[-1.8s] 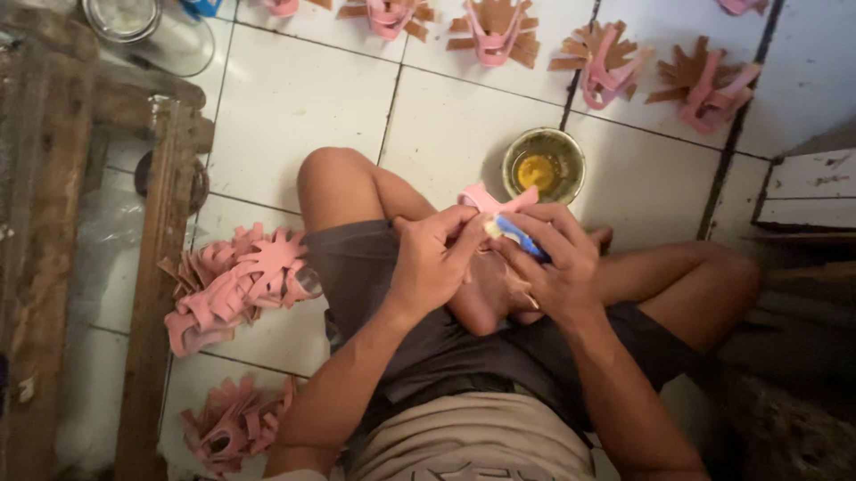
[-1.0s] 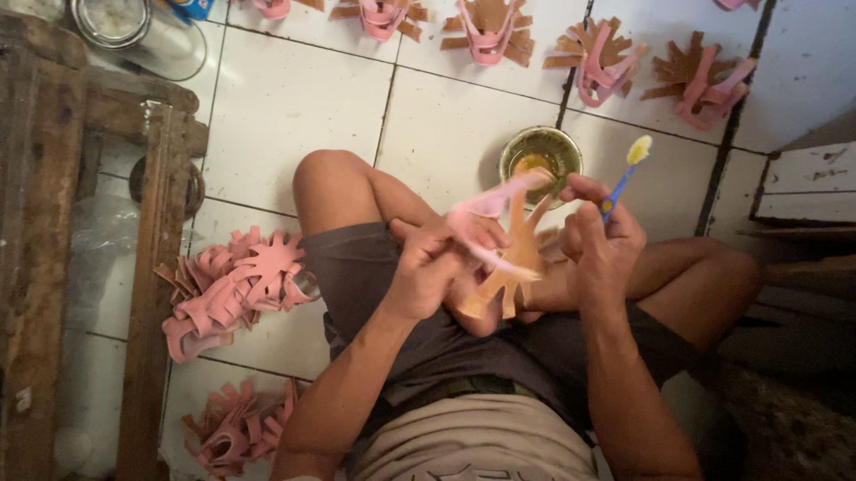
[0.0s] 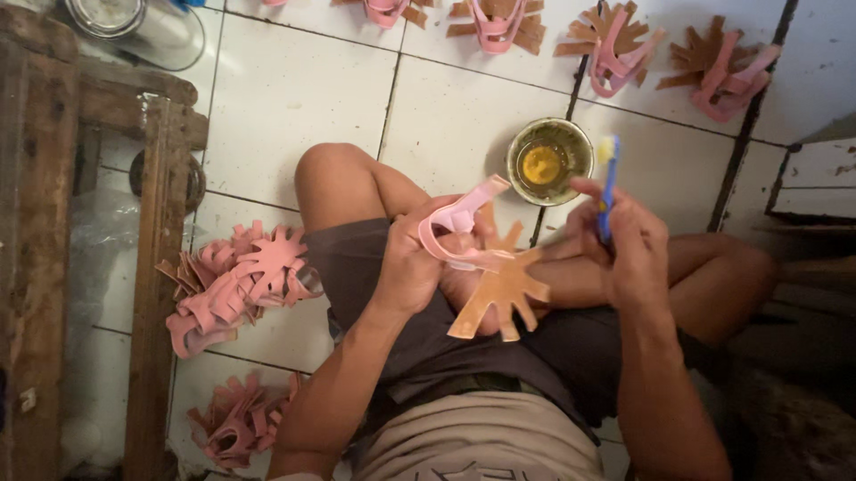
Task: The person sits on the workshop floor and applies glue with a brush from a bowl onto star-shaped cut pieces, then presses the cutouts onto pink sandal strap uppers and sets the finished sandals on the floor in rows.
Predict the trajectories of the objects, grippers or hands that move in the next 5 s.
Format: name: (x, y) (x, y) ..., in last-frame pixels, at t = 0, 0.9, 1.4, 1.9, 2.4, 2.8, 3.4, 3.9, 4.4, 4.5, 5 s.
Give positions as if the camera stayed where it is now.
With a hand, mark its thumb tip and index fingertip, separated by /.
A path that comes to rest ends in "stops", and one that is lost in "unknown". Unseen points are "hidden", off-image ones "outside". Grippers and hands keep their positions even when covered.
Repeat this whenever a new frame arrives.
blue toothbrush glue brush: (607, 190) (705, 193) (569, 217) (571, 229) (692, 226) (567, 230) (573, 225) (588, 242) (657, 152) (634, 156) (577, 134)
pink sandal upper with star-shaped cutout: (487, 262) (432, 250) (496, 294) (499, 301) (506, 266) (515, 292) (518, 296) (515, 296) (480, 266) (477, 270) (456, 264)
round bowl of yellow glue: (550, 162) (550, 162) (550, 162) (550, 162) (550, 162) (550, 162) (550, 162) (550, 162) (550, 162) (550, 162) (512, 147)
left hand: (467, 238)/(475, 202) (430, 216)/(436, 206) (507, 245)/(527, 210) (507, 244)/(532, 219) (490, 265)/(510, 235) (510, 302)/(531, 242) (500, 272)/(529, 244) (502, 270)/(526, 244) (474, 260)/(489, 237) (471, 264)/(486, 243) (450, 267)/(469, 235)
right hand: (608, 204)/(578, 189) (715, 219)/(717, 204) (598, 246)/(602, 219) (604, 250)/(608, 223) (703, 250)/(701, 225) (602, 253)/(601, 227) (615, 251)/(609, 227) (618, 257)/(613, 233) (643, 176)/(640, 167) (623, 163)/(621, 156) (581, 166)/(569, 150)

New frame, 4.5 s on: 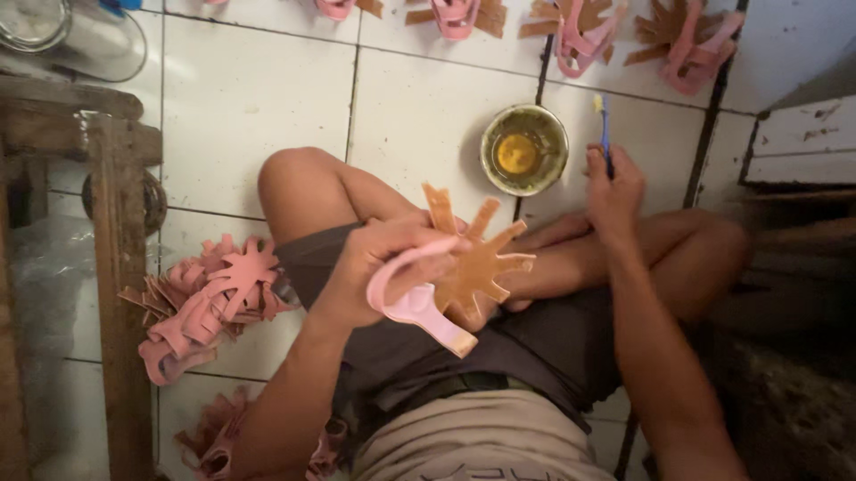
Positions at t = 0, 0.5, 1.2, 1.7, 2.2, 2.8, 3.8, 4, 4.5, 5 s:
blue toothbrush glue brush: (606, 136) (546, 119) (526, 211) (514, 154) (512, 151) (567, 213) (676, 165) (595, 211) (549, 228) (615, 194)
pink sandal upper with star-shaped cutout: (452, 273) (430, 268) (445, 285) (439, 283) (438, 256) (462, 283) (455, 272) (460, 273) (470, 281) (495, 269)
round bowl of yellow glue: (524, 150) (479, 138) stops
left hand: (446, 267)/(460, 243) (424, 272)/(441, 237) (445, 290)/(463, 254) (438, 283)/(451, 250) (439, 272)/(430, 243) (459, 303)/(482, 244) (460, 276)/(479, 240) (466, 286)/(486, 245) (477, 282)/(494, 249) (467, 274)/(490, 248)
right hand: (595, 145)/(593, 137) (553, 152)/(539, 136) (559, 232)/(551, 209) (539, 181)/(535, 162) (549, 175)/(547, 166) (598, 233)/(597, 213) (672, 201)/(663, 183) (626, 235)/(620, 213) (588, 242)/(588, 216) (571, 227)/(569, 226)

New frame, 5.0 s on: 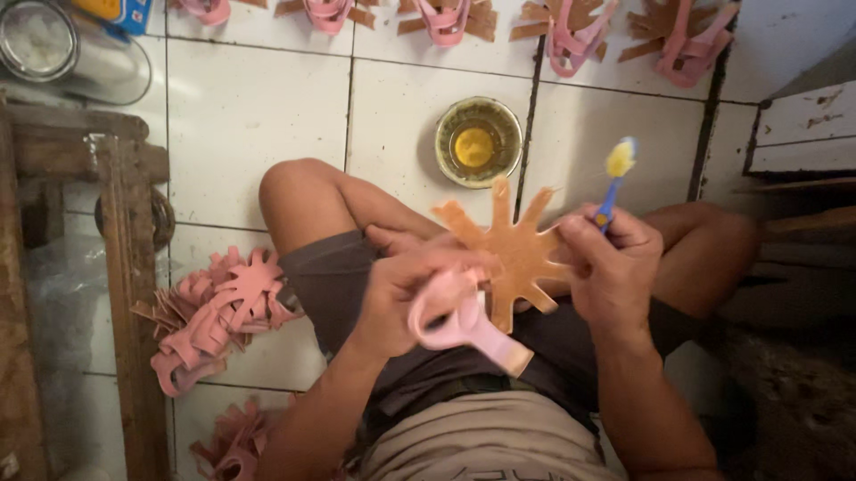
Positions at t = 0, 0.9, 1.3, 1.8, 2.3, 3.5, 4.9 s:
blue toothbrush glue brush: (611, 191) (553, 182) (552, 225) (539, 228) (627, 161) (622, 172) (545, 234)
pink sandal upper with star-shaped cutout: (492, 271) (457, 281) (456, 273) (452, 276) (445, 265) (450, 261) (428, 235)
left hand: (463, 277)/(485, 250) (476, 292)/(489, 260) (476, 272)/(489, 229) (471, 273)/(489, 224) (462, 262)/(469, 212) (464, 255)/(471, 204) (449, 217)/(474, 214)
right hand: (568, 226)/(566, 225) (592, 209)/(587, 188) (588, 244)/(580, 223) (575, 240)/(570, 217) (630, 200)/(626, 182) (627, 212)/(618, 191) (574, 256)/(566, 235)

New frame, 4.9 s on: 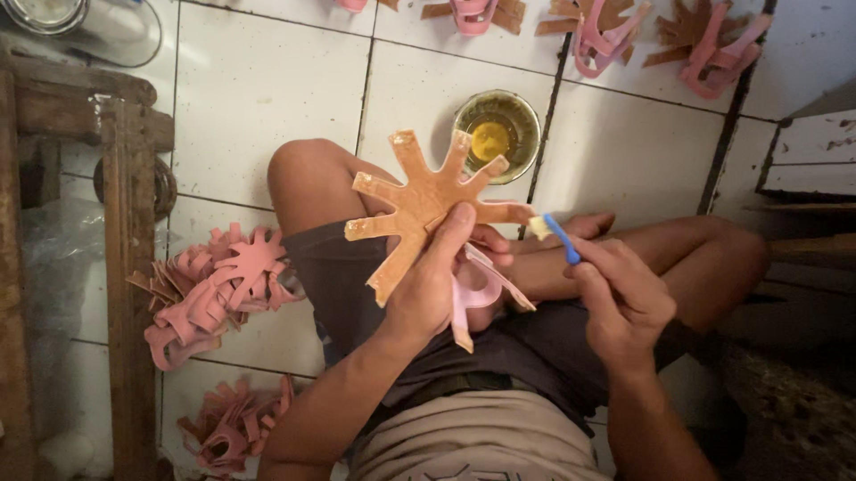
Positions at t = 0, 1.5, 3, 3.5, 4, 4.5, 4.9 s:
blue toothbrush glue brush: (559, 237) (565, 157) (578, 161) (585, 190) (566, 206) (514, 151) (535, 154)
pink sandal upper with star-shaped cutout: (441, 227) (349, 119) (375, 133) (419, 172) (442, 205) (394, 205) (373, 199)
left hand: (465, 211)/(489, 210) (360, 75)/(373, 72) (390, 84)/(402, 76) (436, 150)/(459, 182) (461, 185)/(485, 171) (415, 194)/(433, 223) (395, 189)/(417, 205)
right hand: (587, 260)/(581, 239) (576, 163)/(571, 158) (586, 164)/(581, 147) (591, 222)/(586, 201) (587, 239)/(585, 215) (530, 166)/(531, 156) (568, 172)/(570, 165)

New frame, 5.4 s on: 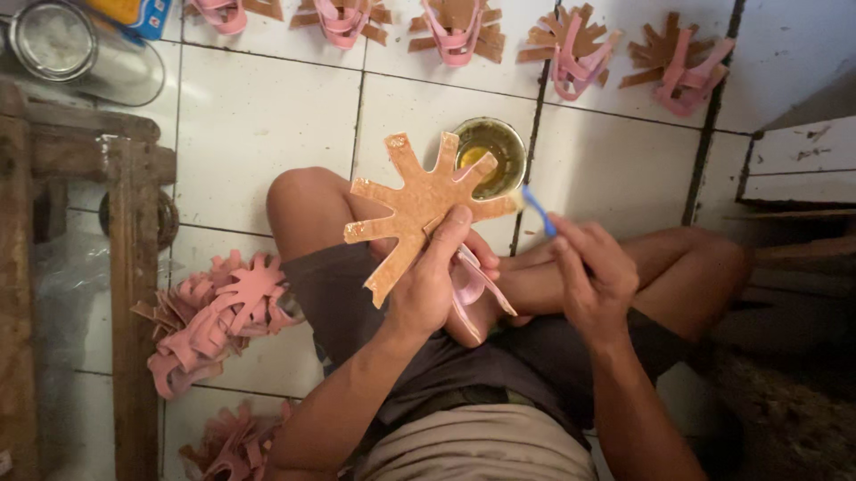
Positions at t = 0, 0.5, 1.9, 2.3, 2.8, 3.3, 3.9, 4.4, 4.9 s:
blue toothbrush glue brush: (538, 211) (656, 179) (626, 196) (489, 259) outside outside (539, 68) (579, 174) (582, 162)
pink sandal upper with star-shaped cutout: (435, 224) (431, 230) (399, 201) (471, 184) outside outside outside outside hidden
pink sandal upper with star-shaped cutout: (255, 287) (255, 287) (255, 287) (255, 287) (255, 287) (255, 287) (255, 287) (255, 287) (269, 305)
left hand: (459, 211)/(475, 224) (456, 248)/(466, 225) (438, 214)/(440, 205) (472, 176)/(494, 184) (401, 104)/(412, 85) (427, 109)/(440, 98) (422, 101)/(427, 88) (418, 178)/(417, 160) (244, 253)/(240, 237)
right hand: (560, 238)/(560, 217) (652, 214)/(647, 198) (608, 224)/(604, 207) (492, 259)/(493, 227) outside unknown

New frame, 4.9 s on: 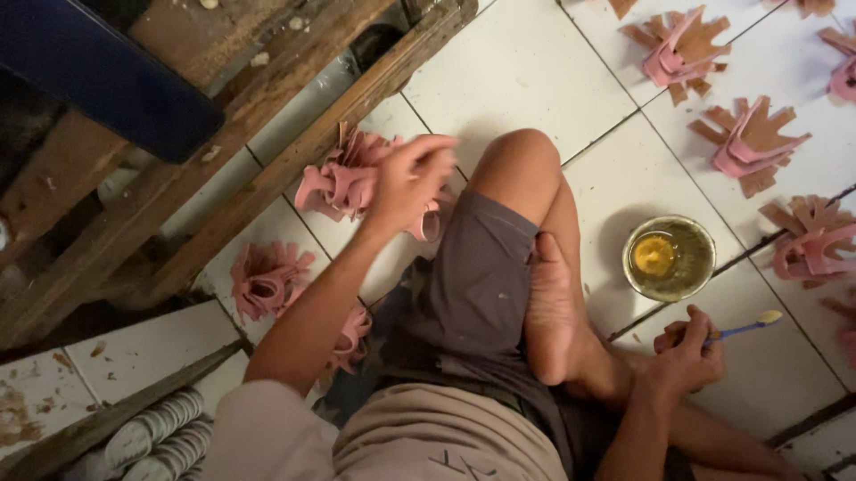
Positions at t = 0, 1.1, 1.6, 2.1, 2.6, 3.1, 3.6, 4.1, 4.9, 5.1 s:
blue toothbrush glue brush: (738, 330) (643, 317) (696, 336) (660, 342) (636, 350) (703, 368) (747, 382) (750, 390) (779, 411) (748, 403)
pink sandal upper with star-shaped cutout: (412, 207) (569, 279) (597, 320) (629, 300) (639, 312) (656, 317) (634, 348) (629, 349) (641, 340) (631, 333)
left hand: (448, 159)/(454, 145) (583, 254)/(587, 232) (627, 325)/(627, 321) (645, 305)/(633, 312) (656, 296)/(644, 301) (670, 321)/(668, 316) (658, 369)/(660, 355) (664, 369)/(650, 357) (655, 331)/(673, 292) (655, 322)/(676, 294)
right hand: (701, 314)/(690, 311) (604, 305)/(624, 287) (644, 324)/(641, 317) (638, 330)/(668, 317) (622, 359)/(644, 358) (660, 349)/(684, 349) (680, 359)/(694, 358) (702, 370)/(694, 366) (704, 369)/(706, 362) (682, 366)/(681, 358)

